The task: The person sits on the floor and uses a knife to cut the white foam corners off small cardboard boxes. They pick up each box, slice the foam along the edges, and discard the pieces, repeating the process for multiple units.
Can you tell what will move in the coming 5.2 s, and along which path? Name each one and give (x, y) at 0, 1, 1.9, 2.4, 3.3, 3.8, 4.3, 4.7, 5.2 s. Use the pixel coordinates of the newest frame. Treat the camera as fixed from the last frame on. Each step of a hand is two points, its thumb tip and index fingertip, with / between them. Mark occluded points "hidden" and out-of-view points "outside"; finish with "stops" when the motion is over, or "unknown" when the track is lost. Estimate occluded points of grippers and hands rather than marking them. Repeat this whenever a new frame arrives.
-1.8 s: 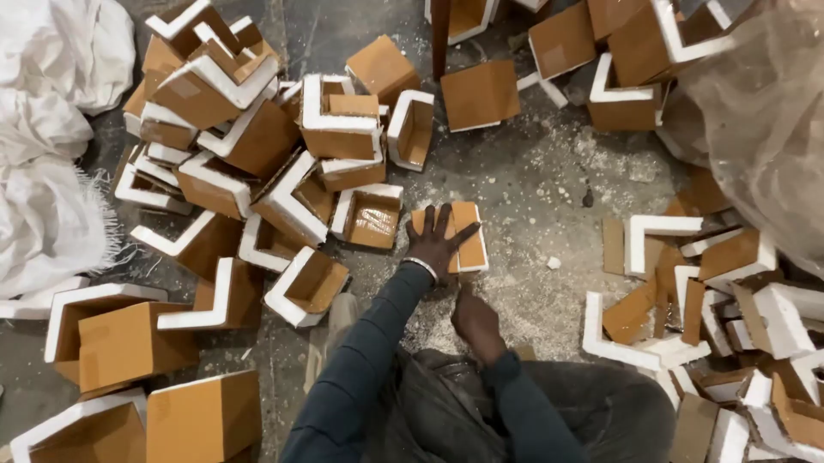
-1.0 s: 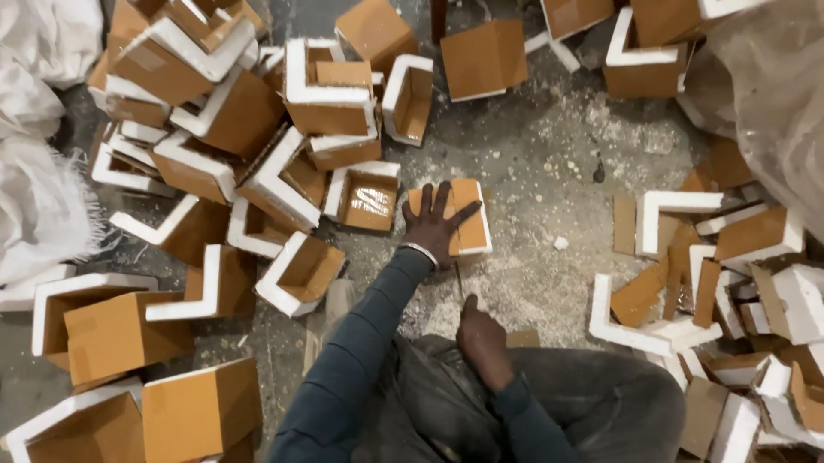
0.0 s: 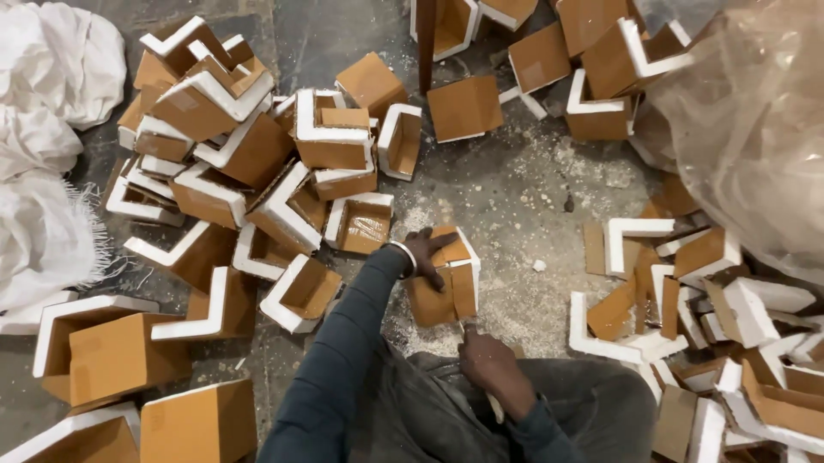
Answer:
knife with cream handle: (469, 345) hidden hidden (460, 357) (484, 375) (488, 414) stops
foam-lined cardboard corner piece: (438, 277) (425, 296) (428, 295) (432, 289) (455, 279) (444, 278) (468, 309) (454, 317) (438, 359)
foam-lined cardboard corner piece: hidden hidden hidden hidden hidden (775, 364) (775, 364) (522, 347) (520, 363)
left hand: (434, 291)/(452, 231) (432, 307)/(447, 273) (426, 306)/(455, 278) (422, 303)/(455, 276) (448, 307)/(468, 264) (453, 306)/(451, 264) (466, 338)/(464, 299) (445, 329)/(441, 286) (421, 360)/(410, 317)
right hand: (463, 347)/(471, 339) (464, 338)/(467, 336) (454, 354)/(456, 347) (453, 350)/(457, 337) (490, 338)/(515, 314) (541, 361)/(536, 335) (541, 415)/(509, 389) (547, 417)/(526, 392) (518, 430)/(544, 406)

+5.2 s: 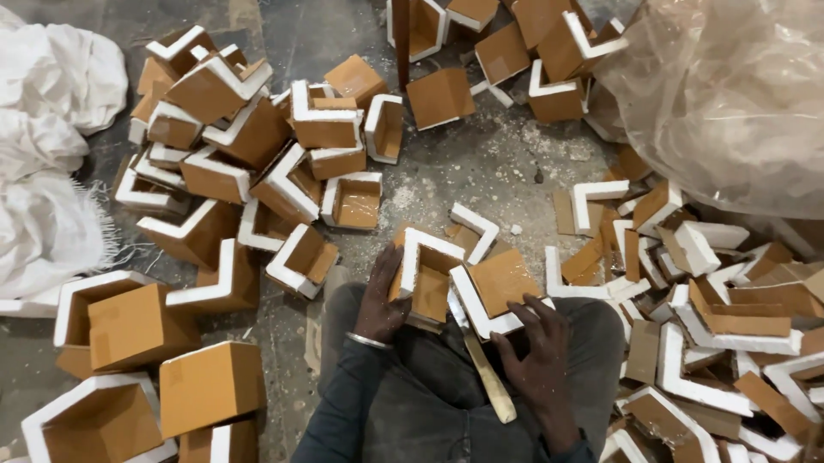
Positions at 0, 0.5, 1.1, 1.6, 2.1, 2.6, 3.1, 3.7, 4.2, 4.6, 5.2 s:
knife with cream handle: (479, 356) (479, 356) (479, 356) (479, 356) (479, 356) (479, 356) (479, 356) (479, 356) (479, 356) (468, 331) (485, 288)
foam-lined cardboard corner piece: (425, 277) (415, 323) (375, 300) (199, 124) (218, 80) (231, 82) stops
foam-lined cardboard corner piece: (502, 293) (469, 228) (469, 228) (469, 228) (469, 228) (464, 228) (418, 245) (414, 244) (418, 244) (396, 225) (405, 224)
L-shaped foam and cardboard strip: (472, 231) (472, 231) (472, 231) (472, 231) (472, 231) (472, 231) (470, 195) (692, 191) hidden hidden hidden
left hand: (413, 290)/(399, 251) (389, 348)/(383, 286) (368, 313)/(349, 294) (205, 154)/(189, 157) (231, 111)/(158, 101) (421, 263)/(399, 228) (418, 244)/(409, 234) (409, 240)/(394, 233) (418, 242)/(401, 228) (412, 252)/(403, 234) (408, 249)/(396, 232)
right hand: (499, 330)/(517, 303) (449, 320)/(476, 272) (474, 307)/(494, 267) unknown

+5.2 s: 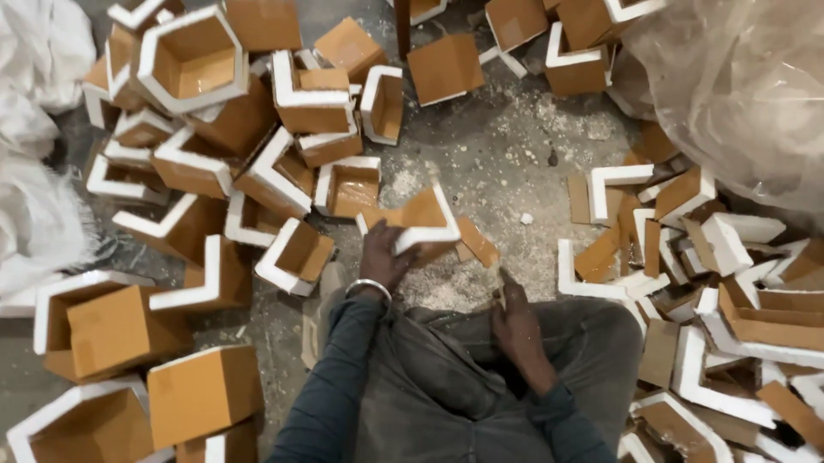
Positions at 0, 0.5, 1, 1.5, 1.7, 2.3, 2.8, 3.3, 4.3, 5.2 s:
knife with cream handle: (501, 293) (520, 284) (518, 273) (492, 261) (475, 252) (471, 248) (469, 247) (467, 259) (467, 264) (460, 273)
foam-lined cardboard corner piece: (415, 225) (424, 227) (422, 223) (443, 213) (442, 210) (441, 206) (440, 207) (439, 205) (440, 202) (439, 212)
small flat cardboard scrap: (478, 240) (571, 233) stops
left hand: (417, 251)/(403, 231) (420, 252)/(404, 229) (426, 254)/(413, 215) (442, 246)/(440, 219) (449, 242)/(441, 221) (445, 238)/(443, 221) (440, 233)/(443, 221) (443, 233)/(440, 227) (442, 236)/(440, 227) (438, 239)/(437, 232)
right hand: (495, 303)/(502, 271) (512, 305)/(525, 285) (514, 302)/(519, 287) (492, 283)/(501, 260) (474, 268)/(484, 249) (474, 266)/(480, 249) (473, 263)/(479, 247) (473, 276)/(479, 261) (474, 277)/(478, 256) (462, 280)/(469, 265)

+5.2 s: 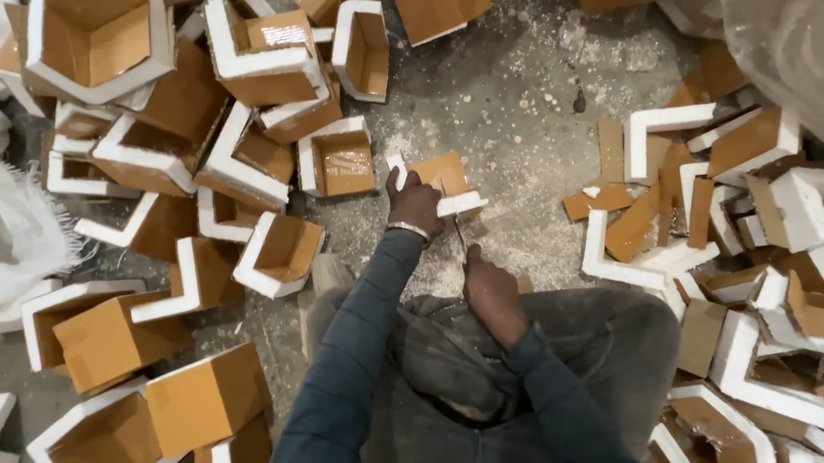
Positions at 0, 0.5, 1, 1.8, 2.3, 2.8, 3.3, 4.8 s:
knife with cream handle: (465, 250) (465, 237) (463, 230) (478, 269) stops
foam-lined cardboard corner piece: (435, 186) (450, 213) (449, 217) (451, 219) (449, 211) (451, 207) (452, 198) (445, 192)
left hand: (437, 213)/(435, 205) (446, 228)/(433, 201) (484, 186)/(449, 181) (483, 180)/(447, 183) (481, 175)/(449, 181) (477, 163)/(446, 179) (474, 151)/(443, 173) (466, 141)/(435, 170)
right hand: (466, 261)/(474, 241) (468, 249)/(472, 237) (467, 251)/(473, 235) (485, 293)/(491, 276) (487, 304)/(495, 282) (492, 307)/(495, 284) (485, 303)/(491, 272) (485, 300)/(489, 271)

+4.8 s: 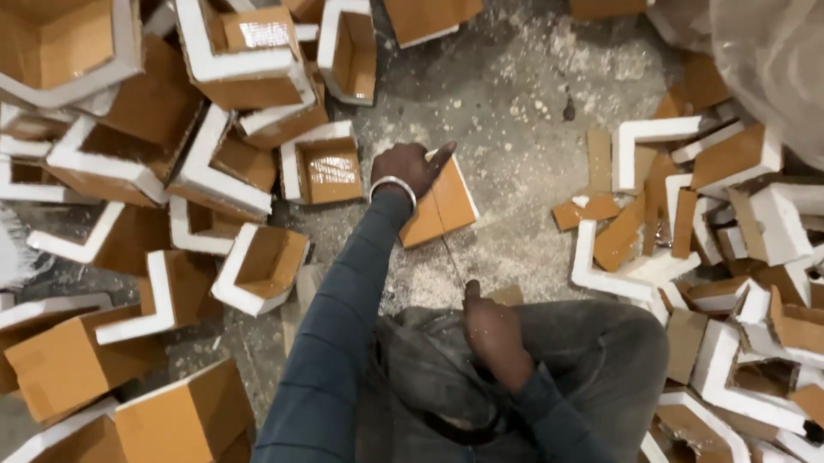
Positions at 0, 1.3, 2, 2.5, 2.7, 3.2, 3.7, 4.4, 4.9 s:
knife with cream handle: (460, 277) (437, 246) (453, 284) (454, 287) (454, 296) (460, 324) stops
foam-lined cardboard corner piece: (431, 199) (424, 202) (422, 200) (410, 206) (411, 211) (389, 247) (412, 279) (426, 290) (428, 306)
L-shaped foam and cardboard strip: hidden hidden hidden (441, 189) (444, 193) (465, 195) (470, 243) hidden hidden
left hand: (453, 149)/(421, 177) (442, 136)/(408, 161) (434, 133)/(403, 157) (430, 136)/(403, 162) (432, 141)/(406, 167) (394, 170)/(382, 179) (413, 194)/(400, 197) (386, 222)/(408, 227) (389, 210)/(414, 220)
right hand: (471, 308)/(474, 279) (440, 264)/(446, 245) (460, 312)/(466, 291) (467, 320)/(470, 298) (458, 319)/(467, 296) (463, 243)/(473, 219) (489, 297)/(496, 269) (728, 449)/(775, 445) (472, 330)/(461, 296)

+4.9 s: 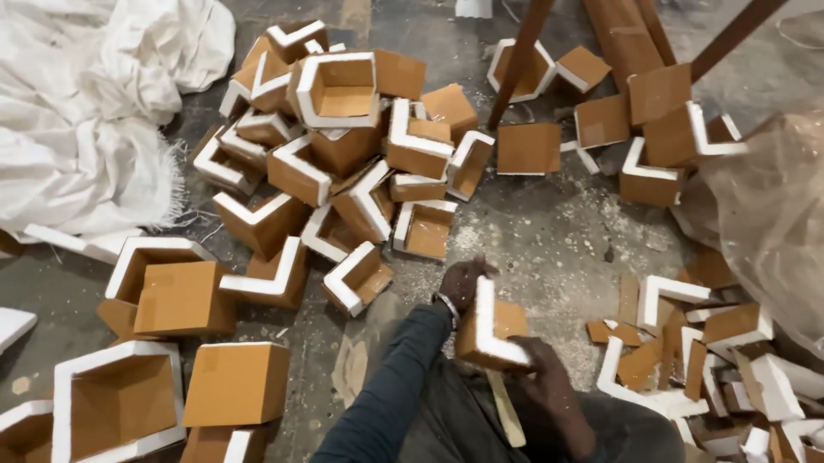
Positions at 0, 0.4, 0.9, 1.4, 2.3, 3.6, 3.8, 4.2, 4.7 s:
knife with cream handle: (500, 392) (500, 392) (500, 392) (500, 392) hidden (619, 270) (575, 335) (601, 312) (558, 336)
foam-lined cardboard corner piece: (493, 329) (447, 184) (365, 107) (380, 135) stops
foam-lined cardboard corner piece: (528, 149) (528, 149) (528, 149) (528, 149) (528, 149) (587, 228) (525, 247) (493, 244) (485, 257)
left hand: (480, 255)/(491, 272) (476, 256)/(472, 260) (482, 268)/(472, 264) (490, 274)/(483, 272) (482, 276)/(472, 273) (490, 285)/(480, 279) (489, 282)/(479, 271) (486, 271)/(469, 245) (473, 243)/(463, 221)
right hand: (516, 368)/(516, 335) (468, 230)/(471, 198) (368, 141)/(365, 112) (500, 315)/(515, 290) unknown

